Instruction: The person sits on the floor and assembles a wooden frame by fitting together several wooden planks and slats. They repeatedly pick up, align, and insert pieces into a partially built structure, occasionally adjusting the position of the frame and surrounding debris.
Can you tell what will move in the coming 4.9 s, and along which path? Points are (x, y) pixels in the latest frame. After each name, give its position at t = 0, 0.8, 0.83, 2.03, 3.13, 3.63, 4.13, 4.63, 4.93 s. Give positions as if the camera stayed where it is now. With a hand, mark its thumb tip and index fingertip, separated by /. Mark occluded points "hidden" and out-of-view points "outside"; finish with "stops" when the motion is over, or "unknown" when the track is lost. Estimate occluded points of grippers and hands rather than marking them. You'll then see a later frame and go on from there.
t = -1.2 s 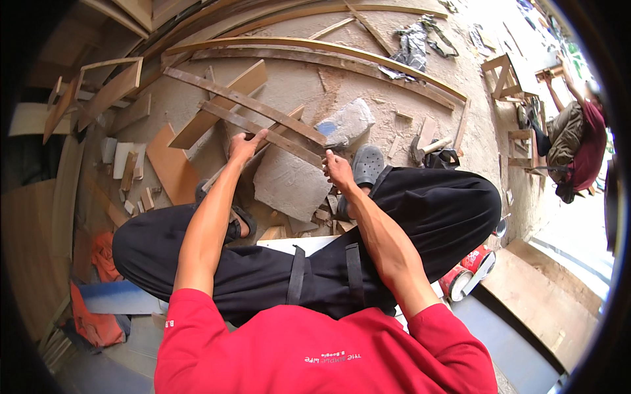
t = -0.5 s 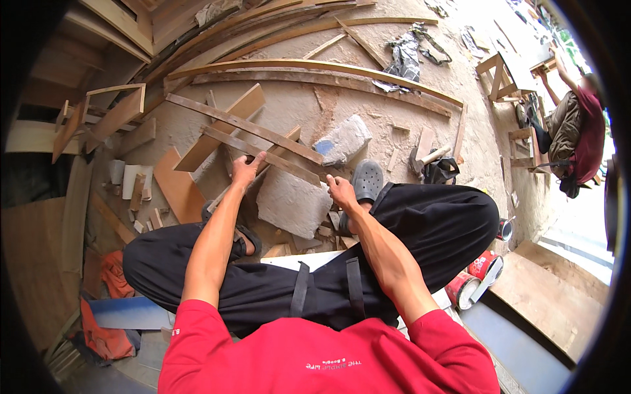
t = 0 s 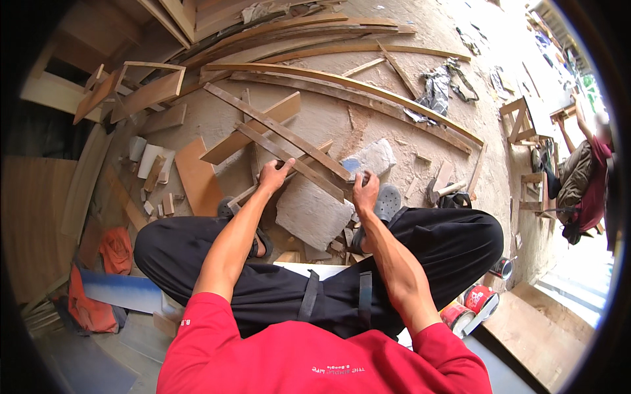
shorter dark wooden slat: (291, 161) (283, 160) (283, 160) (283, 160) (279, 156) (238, 171) (239, 173) stops
left hand: (293, 161)/(284, 169) (253, 207)/(228, 200) (252, 208)/(230, 200) (237, 203)/(224, 194) (218, 194)/(220, 193) (227, 191)/(228, 193) (224, 177)/(219, 176) (231, 168)/(219, 163) (230, 168)/(219, 164)
right hand: (355, 175)/(362, 171) (320, 164)/(316, 144) (320, 164)/(317, 145) (315, 167)/(316, 149) (308, 194)/(306, 174) (275, 202)/(270, 182) (274, 204)/(268, 185) (269, 210)/(267, 190) (266, 198)/(270, 195)

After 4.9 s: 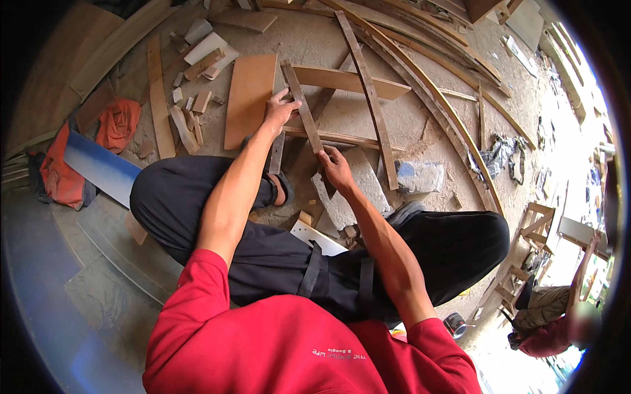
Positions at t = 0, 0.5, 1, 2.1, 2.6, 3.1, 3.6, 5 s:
shorter dark wooden slat: (307, 117) (305, 118) (304, 119) (304, 121) (306, 121) (309, 117) (347, 80) (347, 80)
left hand: (300, 103)/(288, 91) (299, 104)/(287, 93) (302, 116)/(286, 107) (299, 117)/(286, 83) (292, 102)/(285, 85) (292, 95)/(286, 90) (331, 159)/(319, 151) (562, 61)/(557, 68)
right hand: (320, 153)/(322, 150) (317, 153)/(317, 148) (315, 152)/(319, 146) (315, 161)/(319, 166) (319, 156)/(321, 158) (332, 150)/(334, 155) (413, 203)/(408, 209) (578, 142)/(569, 149)

